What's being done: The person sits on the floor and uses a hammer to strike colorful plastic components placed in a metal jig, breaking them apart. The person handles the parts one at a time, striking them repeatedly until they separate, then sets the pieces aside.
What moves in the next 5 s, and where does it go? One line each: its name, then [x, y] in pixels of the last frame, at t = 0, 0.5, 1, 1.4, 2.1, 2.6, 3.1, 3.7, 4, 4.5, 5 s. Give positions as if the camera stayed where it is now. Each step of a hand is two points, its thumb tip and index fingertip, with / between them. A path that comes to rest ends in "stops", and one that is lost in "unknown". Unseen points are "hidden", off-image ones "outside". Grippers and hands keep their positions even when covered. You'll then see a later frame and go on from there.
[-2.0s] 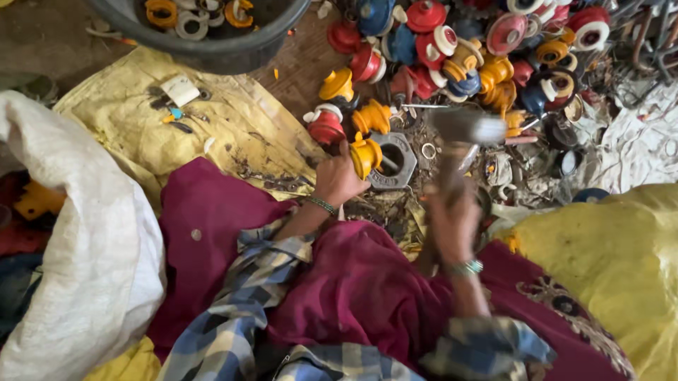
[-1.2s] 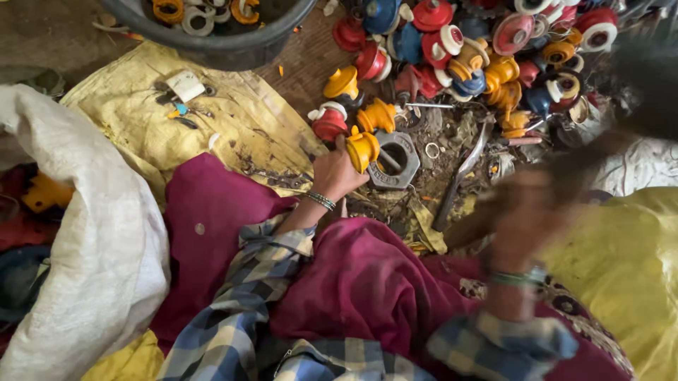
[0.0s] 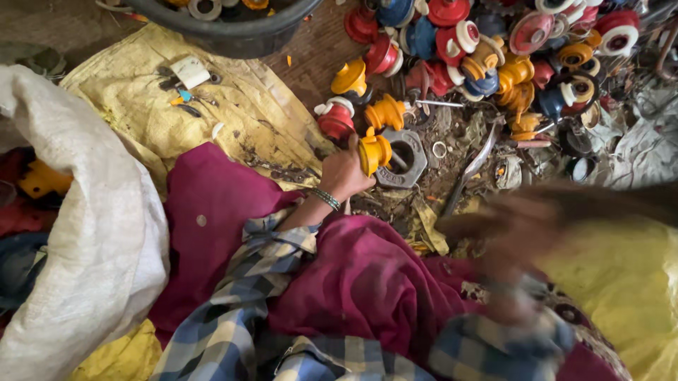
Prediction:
wooden-handled hammer: [588, 206] [607, 218] [461, 167] [598, 210] [627, 210] [418, 176] [449, 182] [448, 212] [446, 214] [439, 214] [439, 210]
left hand: [369, 175]/[352, 132] [375, 177]/[359, 136] [375, 177]/[358, 131] [376, 178]/[357, 137] [369, 177]/[350, 140] [375, 175]/[355, 137] [354, 146]/[375, 151] [351, 138]/[382, 149] [345, 137]/[381, 146] [359, 148]/[367, 135] [365, 174]/[351, 135]
right hand: [497, 200]/[519, 192] [590, 205]/[607, 198] [442, 183]/[455, 181] [520, 199]/[544, 188] [598, 223]/[638, 203] [412, 196]/[428, 183] [432, 194]/[442, 188] [445, 200]/[441, 201] [449, 201]/[445, 200] [444, 201]/[438, 201] [439, 201]/[432, 202]

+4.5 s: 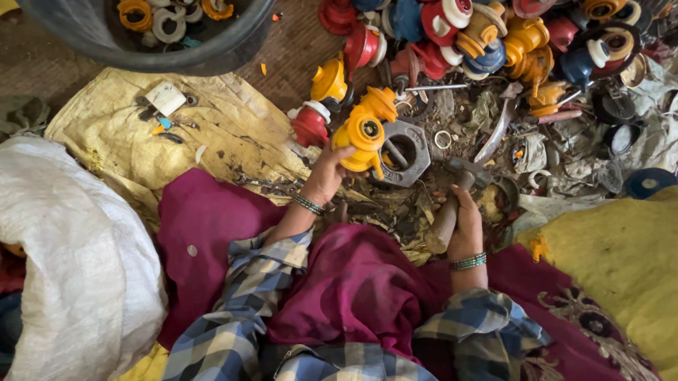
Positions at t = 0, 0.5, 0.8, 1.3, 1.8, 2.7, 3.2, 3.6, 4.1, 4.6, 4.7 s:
wooden-handled hammer: [452, 201] [450, 197] [449, 198] [448, 190] [415, 173] [538, 161] [423, 156] [631, 214] [612, 160] [594, 155] [512, 147]
bright yellow plastic valve housing: [360, 141] [363, 150] [365, 152] [370, 151] [373, 148] [380, 144] [379, 144] [381, 147] [363, 143] [377, 141] [379, 143]
left hand: [351, 146]/[359, 129] [365, 169]/[347, 130] [366, 174]/[347, 128] [370, 171]/[356, 147] [381, 171]/[370, 147] [382, 164]/[370, 150] [387, 163]/[377, 144] [383, 172]/[366, 154] [370, 165]/[352, 148] [386, 162]/[373, 133] [388, 167]/[385, 130]
right hand: [456, 187]/[451, 187] [450, 188]/[443, 189] [448, 189]/[443, 188] [439, 194]/[437, 191] [408, 202]/[431, 179] [485, 188]/[506, 175] [420, 194]/[439, 177] [565, 221]/[596, 196] [528, 187]/[558, 174] [542, 165]/[573, 157] [489, 163]/[504, 155]

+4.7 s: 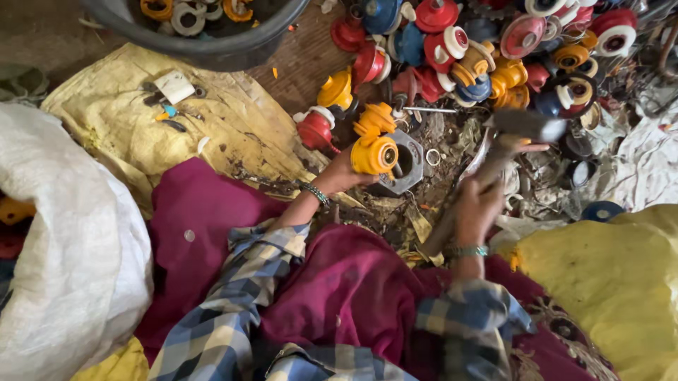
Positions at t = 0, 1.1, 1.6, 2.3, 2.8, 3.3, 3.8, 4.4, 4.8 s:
wooden-handled hammer: [489, 171] [481, 185] [481, 186] [482, 188] [482, 188] [482, 184] [480, 177] [499, 168] [415, 194]
bright yellow plastic valve housing: [374, 155] [366, 88] [367, 101] stops
faded yellow plastic valve housing: [472, 66] [472, 66] [472, 66] [491, 106] [390, 171] [368, 166] [372, 162] stops
left hand: [379, 178]/[379, 144] [365, 136]/[358, 96] [385, 154]/[374, 107] [391, 153]/[387, 123] [392, 194]/[386, 149] [370, 171]/[365, 156] [375, 184]/[361, 146] [375, 185]/[357, 142] [377, 184]/[354, 146]
right hand: [470, 183]/[483, 177] [468, 181]/[490, 180] [454, 86]/[504, 39] [520, 118]/[508, 108] [429, 172]/[393, 181] [461, 190]/[480, 197] [476, 166]/[462, 175] [460, 209]/[484, 193] [405, 233]/[425, 218]

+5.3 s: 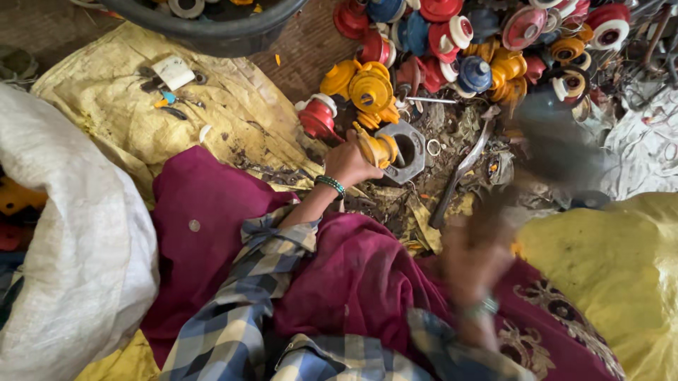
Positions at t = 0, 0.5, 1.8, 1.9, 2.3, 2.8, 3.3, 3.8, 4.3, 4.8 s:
wooden-handled hammer: [503, 206] [590, 232] [593, 267] [579, 252] [478, 173] [421, 183] [576, 216] [423, 174] [465, 180] [442, 175]
faded yellow plastic valve housing: [376, 148] [365, 140] [378, 150] [379, 151] [380, 150] [382, 151] [365, 147] stops
left hand: [379, 172]/[354, 139] [370, 165]/[343, 130] [377, 175]/[356, 137] [377, 175]/[356, 138] [381, 174]/[357, 131] [378, 174]/[359, 136] [364, 170]/[341, 125] [366, 163]/[342, 124] [363, 173]/[342, 130] [358, 173]/[347, 126]
right hand: [452, 226]/[476, 226] [515, 228]/[566, 226] [565, 261]/[611, 251] [500, 235]/[537, 225] [443, 211]/[468, 202] [412, 212]/[429, 200] [494, 226]/[541, 216] [408, 210]/[425, 201] [427, 208]/[454, 194] [418, 208]/[434, 201]

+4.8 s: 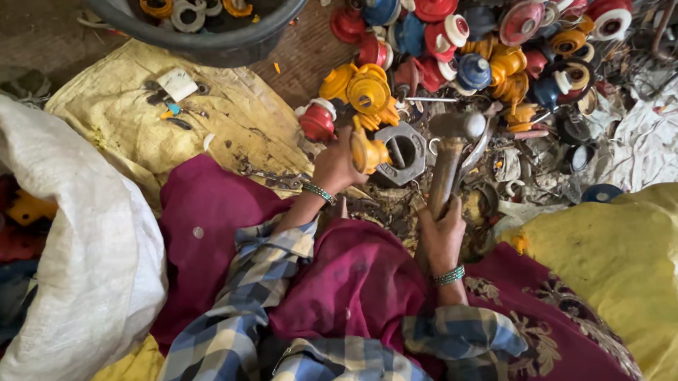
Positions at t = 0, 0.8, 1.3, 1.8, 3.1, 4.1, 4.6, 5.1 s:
wooden-handled hammer: [445, 175] [407, 180] [408, 185] [460, 187] [467, 184] stops
faded yellow plastic valve housing: [369, 151] [370, 154] [369, 156] [380, 157] [382, 175] [388, 179] [382, 174] [384, 164]
left hand: [362, 176]/[349, 129] [360, 165]/[355, 129] [360, 172]/[353, 129] [382, 178]/[378, 143] [376, 181]/[379, 177] [387, 210]/[385, 148] [379, 204]/[378, 141] [384, 196]/[383, 131]
right hand: [423, 208]/[439, 201] [399, 212]/[418, 202] [404, 219]/[422, 208] [449, 199]/[460, 199] [399, 179]/[406, 163] [433, 167]/[415, 167] [418, 176]/[411, 165] [427, 171]/[415, 159]

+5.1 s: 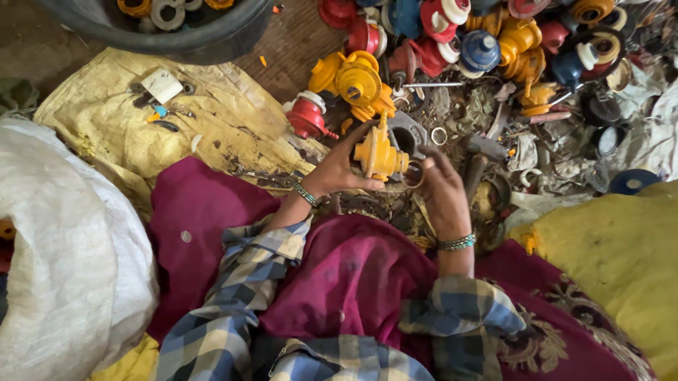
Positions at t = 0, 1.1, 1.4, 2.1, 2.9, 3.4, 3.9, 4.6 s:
faded yellow plastic valve housing: [381, 156] [384, 164] [383, 159] [379, 150] [369, 122] [374, 112] [383, 112] [383, 132]
small brownish metal rings: [412, 173] [409, 184] [412, 186] [438, 174] hidden hidden hidden hidden
left hand: [381, 190]/[380, 121] [378, 195]/[382, 135] [380, 187]/[382, 131] [379, 180]/[374, 122] [386, 141]/[358, 105] [395, 135]/[364, 99] [400, 138]/[367, 100] [363, 121]/[390, 139]
right hand: [428, 162]/[416, 150] [410, 177]/[406, 165] [424, 167]/[410, 163] [454, 163]/[437, 158] [426, 165]/[429, 161] [449, 14]/[446, 3] [406, 82]/[372, 71] [463, 185]/[465, 150]

